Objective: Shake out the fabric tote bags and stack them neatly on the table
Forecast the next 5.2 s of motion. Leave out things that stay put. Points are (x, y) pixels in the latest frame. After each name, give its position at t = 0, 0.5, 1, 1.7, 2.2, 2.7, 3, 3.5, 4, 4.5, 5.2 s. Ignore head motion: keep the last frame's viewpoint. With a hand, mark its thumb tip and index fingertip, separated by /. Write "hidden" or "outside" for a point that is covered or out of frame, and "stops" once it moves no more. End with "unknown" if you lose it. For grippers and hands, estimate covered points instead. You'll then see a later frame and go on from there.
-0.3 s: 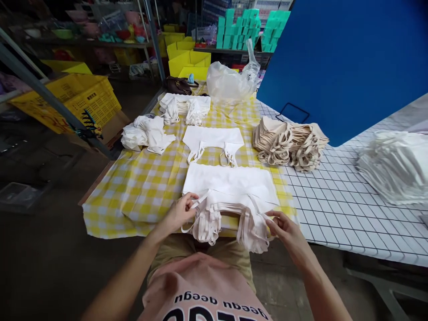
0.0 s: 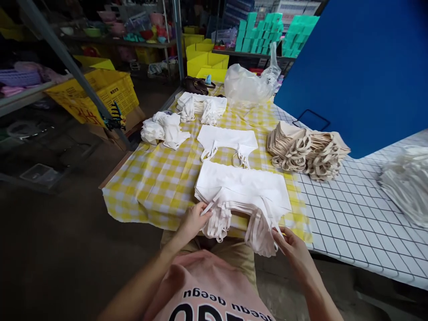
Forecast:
white fabric piece with straps: (242, 189) (240, 187) (237, 187) (238, 190) (237, 190) (247, 183) (263, 143) (245, 186) (241, 199) (251, 178) (248, 121)
left hand: (210, 213)/(210, 213) (212, 213)/(211, 215) (212, 216)/(208, 220) (209, 167)/(206, 164) (210, 165)/(208, 164) unknown
right hand: (272, 229)/(271, 232) (272, 230)/(267, 235) (276, 232)/(272, 233) (281, 183)/(282, 182) (278, 179)/(277, 181) (295, 167)/(294, 171) (341, 122)/(338, 126) (305, 198)/(297, 196) (296, 225)/(288, 222) (318, 181)/(312, 180) (306, 96)/(309, 106)

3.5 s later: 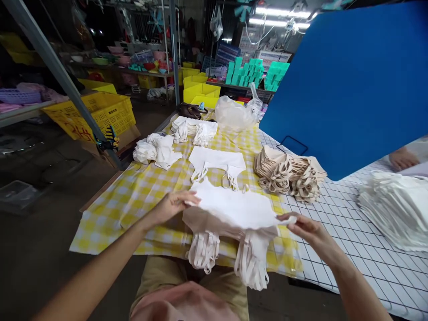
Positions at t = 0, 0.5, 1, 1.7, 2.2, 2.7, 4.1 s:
white fabric piece with straps: (234, 208) (231, 219) (242, 200) (236, 140) (230, 138) (217, 158) (218, 155)
left hand: (192, 204)/(199, 205) (182, 235)/(195, 238) (193, 183)/(197, 183) (196, 115)/(194, 121) (189, 118)/(188, 123) (196, 146)/(194, 149) (202, 146)/(199, 149)
right hand: (287, 223)/(280, 220) (281, 251)/(274, 248) (295, 207)/(291, 204) (278, 131)/(282, 138) (281, 130)/(282, 136) (241, 152)/(245, 157) (244, 160)/(245, 155)

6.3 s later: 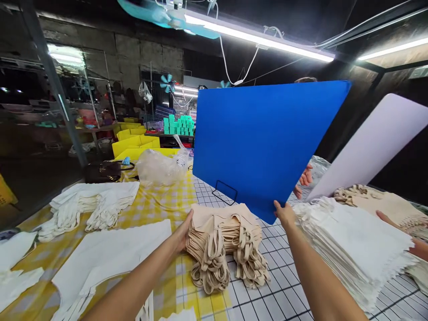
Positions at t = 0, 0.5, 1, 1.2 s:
left hand: (194, 211)/(206, 224) (204, 233)/(206, 235) (202, 230)/(204, 241) (202, 231)/(204, 240)

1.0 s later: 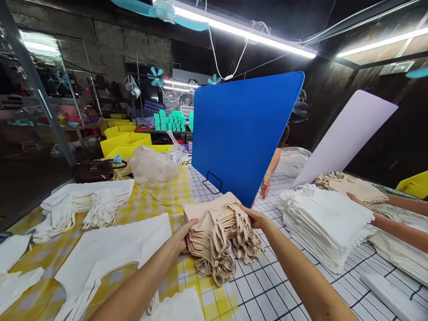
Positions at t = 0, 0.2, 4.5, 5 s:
stack of beige fabric pieces: (221, 232) (220, 232) (256, 227) (249, 212)
right hand: (237, 203)/(236, 211) (237, 205)/(236, 215) (281, 220)/(276, 217) (268, 191)/(265, 188)

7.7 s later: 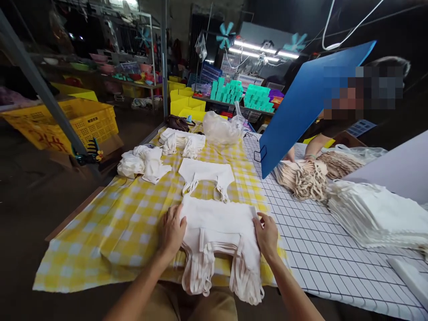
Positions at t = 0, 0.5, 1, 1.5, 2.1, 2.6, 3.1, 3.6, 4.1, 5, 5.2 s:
left hand: (182, 217)/(185, 206) (206, 231)/(208, 226) (199, 225)/(205, 224) (201, 217)/(205, 218) (201, 215)/(204, 217) (200, 215)/(204, 217) (200, 215)/(203, 218) (200, 217)/(202, 218) (196, 224)/(200, 216) (182, 254)/(180, 231) (181, 257)/(180, 239)
right hand: (256, 217)/(257, 213) (239, 237)/(239, 232) (245, 231)/(240, 234) (245, 225)/(241, 224) (241, 223)/(238, 225) (237, 223)/(238, 225) (243, 222)/(244, 229) (243, 223)/(247, 230) (243, 224)/(246, 231) (261, 262)/(261, 254) (261, 275)/(258, 270)

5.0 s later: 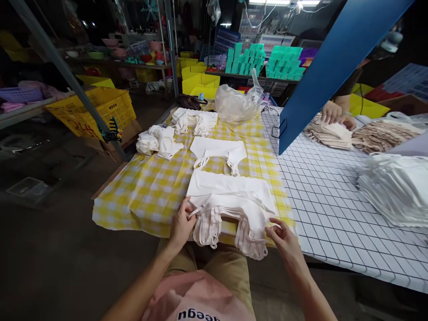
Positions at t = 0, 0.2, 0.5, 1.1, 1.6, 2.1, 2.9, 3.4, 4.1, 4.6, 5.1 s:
white fabric piece with straps: (231, 192) (231, 191) (230, 192) (229, 192) (230, 193) (229, 192) (229, 192) (228, 191) (253, 129) (228, 196) (228, 195)
left hand: (192, 214)/(191, 197) (191, 217)/(191, 204) (197, 219)/(197, 209) (200, 220)/(197, 208) (197, 218)/(195, 208) (197, 217)/(195, 207) (197, 178)/(199, 173) (201, 170)/(200, 172) (200, 117)/(192, 121) (187, 205)/(186, 206) (188, 199)/(193, 202)
right hand: (266, 225)/(267, 221) (264, 235)/(262, 233) (257, 237)/(255, 240) (258, 237)/(260, 249) (258, 235)/(257, 241) (257, 234)/(259, 244) (264, 188)/(262, 188) (261, 182)/(263, 187) (317, 131)/(323, 138) (274, 218)/(272, 218) (270, 213)/(270, 214)

